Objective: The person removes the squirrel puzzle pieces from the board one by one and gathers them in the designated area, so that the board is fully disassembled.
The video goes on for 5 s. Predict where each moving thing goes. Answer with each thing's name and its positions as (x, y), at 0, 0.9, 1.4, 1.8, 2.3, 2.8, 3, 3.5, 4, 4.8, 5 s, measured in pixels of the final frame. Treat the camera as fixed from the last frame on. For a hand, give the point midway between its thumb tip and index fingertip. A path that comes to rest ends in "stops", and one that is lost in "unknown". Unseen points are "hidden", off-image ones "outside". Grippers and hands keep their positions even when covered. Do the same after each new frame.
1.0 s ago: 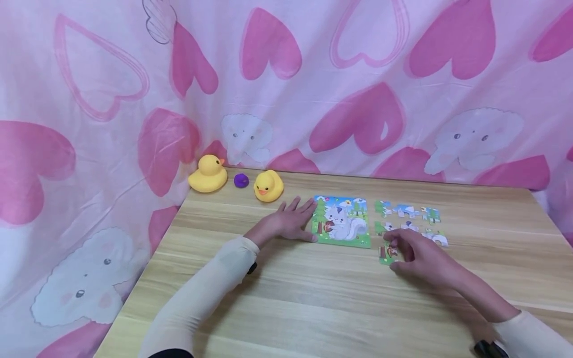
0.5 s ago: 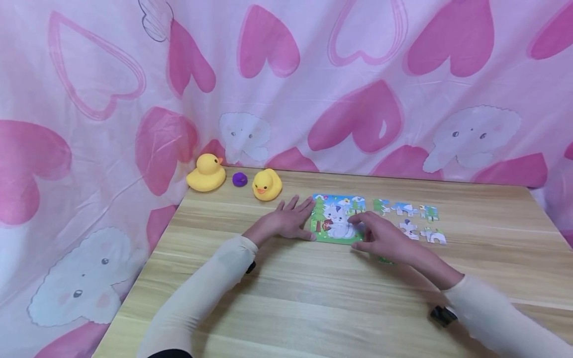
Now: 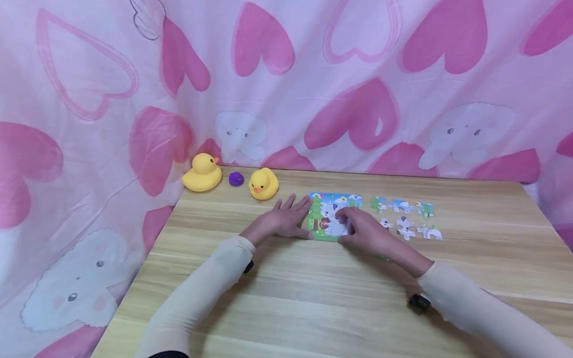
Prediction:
white squirrel body puzzle piece: (336, 230) (336, 230) (340, 230) (379, 238) (408, 254) stops
right hand: (339, 229) (336, 233) (341, 233) (378, 242) (408, 257) (409, 259) (410, 259) (409, 258) (364, 231) (353, 229) (353, 231)

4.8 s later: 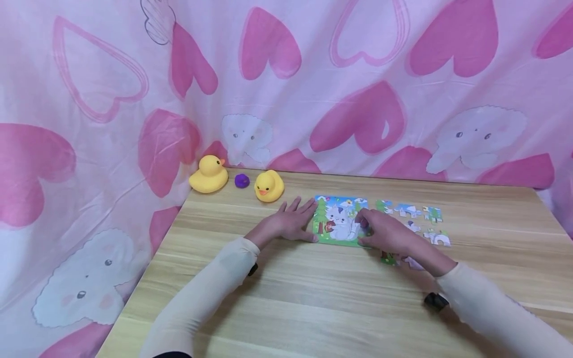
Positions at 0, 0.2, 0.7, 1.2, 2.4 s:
green and white corner puzzle piece: (360, 237) (360, 236) (360, 236) (361, 235) (439, 252)
right hand: (358, 233) (358, 235) (360, 236) (361, 239) (443, 255)

